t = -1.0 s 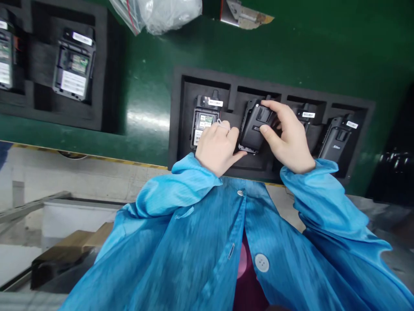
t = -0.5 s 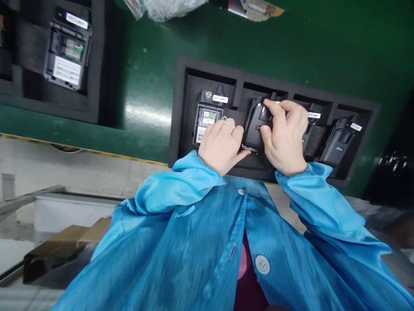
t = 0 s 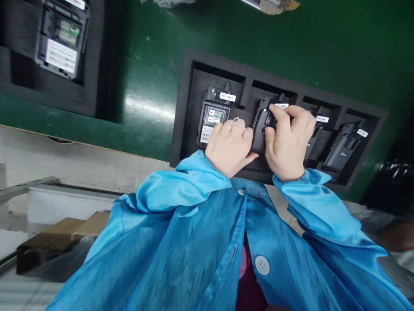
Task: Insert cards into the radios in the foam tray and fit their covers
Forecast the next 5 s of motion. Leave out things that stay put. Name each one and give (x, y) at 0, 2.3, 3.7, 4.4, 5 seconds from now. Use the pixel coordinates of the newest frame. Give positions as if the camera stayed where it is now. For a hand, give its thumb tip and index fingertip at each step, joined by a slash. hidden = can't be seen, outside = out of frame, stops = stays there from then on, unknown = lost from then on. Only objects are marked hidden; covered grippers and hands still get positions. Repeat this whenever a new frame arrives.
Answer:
black foam tray with four radios: (277, 121) (277, 121) (277, 121) (303, 140) (372, 89)
black radio back cover: (264, 130) (265, 136) (265, 136) (300, 131) (362, 69)
black radio back cover: hidden (279, 94) (199, 126) (242, 118) (307, 45)
left hand: (253, 151)/(245, 136) (204, 143)/(199, 123) (209, 148)/(205, 112) (194, 116)/(181, 117) (252, 55)/(237, 50)
right hand: (268, 129)/(273, 105) (287, 91)/(319, 33) (218, 122)/(212, 104) (285, 179)/(291, 171) (318, 131)/(331, 122)

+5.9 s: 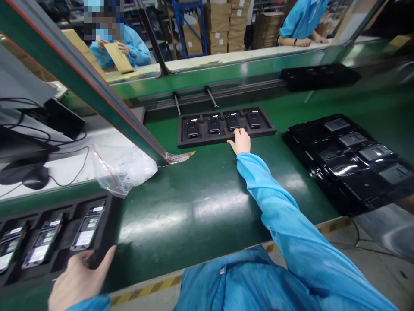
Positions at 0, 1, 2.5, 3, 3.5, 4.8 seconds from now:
black foam tray with four radios: (36, 242) (111, 239) (199, 207) stops
black radio back cover: (193, 130) (201, 130) hidden hidden hidden hidden
thin white gasket ring: hidden hidden (232, 223) (245, 216) (250, 191) (249, 188)
right hand: (230, 140)/(235, 134) (228, 186)/(228, 175) (240, 224)/(243, 222) (252, 212)/(255, 213) (256, 192)/(259, 192) (255, 186)/(256, 184)

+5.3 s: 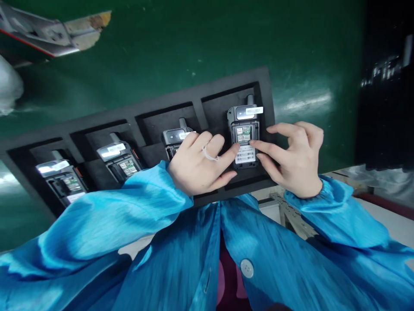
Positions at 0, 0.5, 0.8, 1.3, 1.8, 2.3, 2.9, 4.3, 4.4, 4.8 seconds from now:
thin white gasket ring: (244, 133) (242, 133) (243, 132) (244, 128) (250, 126) (249, 135) stops
thin white gasket ring: hidden hidden hidden hidden hidden hidden (150, 250) (182, 156) stops
thin white gasket ring: hidden hidden hidden hidden hidden hidden (148, 249) (161, 161) (159, 160) (166, 162)
left hand: (235, 172)/(237, 144) (237, 156)/(237, 127) (235, 162)/(235, 136) (227, 193)/(233, 174) (195, 250)/(206, 238) (188, 288)/(198, 266) outside/(178, 310) (178, 195)/(181, 172) (178, 195)/(179, 170) (185, 204)/(182, 169)
right hand: (260, 156)/(253, 142) (253, 150)/(252, 127) (255, 153)/(255, 129) (257, 159)/(254, 142) (249, 150)/(253, 129) (230, 174)/(227, 153) (153, 250)/(160, 248) (189, 151)/(195, 153) stops

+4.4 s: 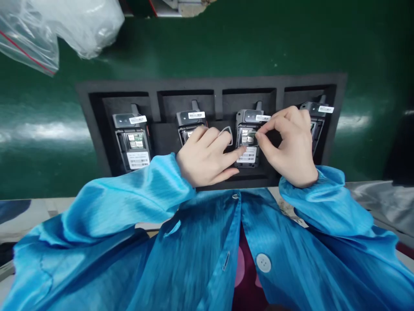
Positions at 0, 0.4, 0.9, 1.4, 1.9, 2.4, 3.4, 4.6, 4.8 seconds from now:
thin white gasket ring: (248, 136) (248, 136) (248, 136) (248, 135) (249, 135) (248, 136) (250, 136) (248, 138) (236, 149)
thin white gasket ring: (226, 135) (231, 138) (228, 135) (226, 135) (225, 134) (226, 134) (226, 139) (193, 198) (192, 195)
left hand: (237, 171)/(244, 147) (240, 180)/(245, 148) (241, 177)/(244, 143) (242, 179)/(240, 143) (243, 178)/(242, 140) (242, 178)/(240, 142) (242, 181)/(246, 142) (175, 241)/(212, 226) (143, 203)/(189, 223)
right hand: (261, 132)/(261, 135) (261, 130)/(261, 134) (260, 134)/(261, 130) (263, 159)/(256, 146) (265, 151)/(259, 135) (263, 158)/(257, 143) (263, 162)/(257, 146) (249, 152)/(247, 131) (231, 167)/(228, 152)

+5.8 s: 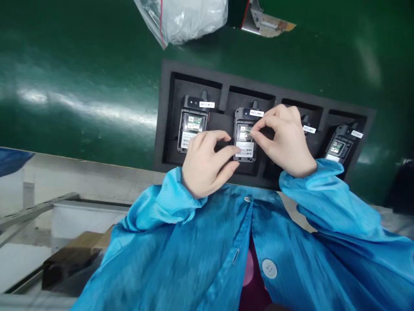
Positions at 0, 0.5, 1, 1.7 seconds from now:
left hand: (237, 163)/(239, 149) (243, 165)/(241, 139) (245, 168)/(243, 139) (250, 155)/(244, 126)
right hand: (255, 131)/(255, 134) (256, 126)/(257, 129) (263, 142)/(257, 133) (259, 146)/(254, 128)

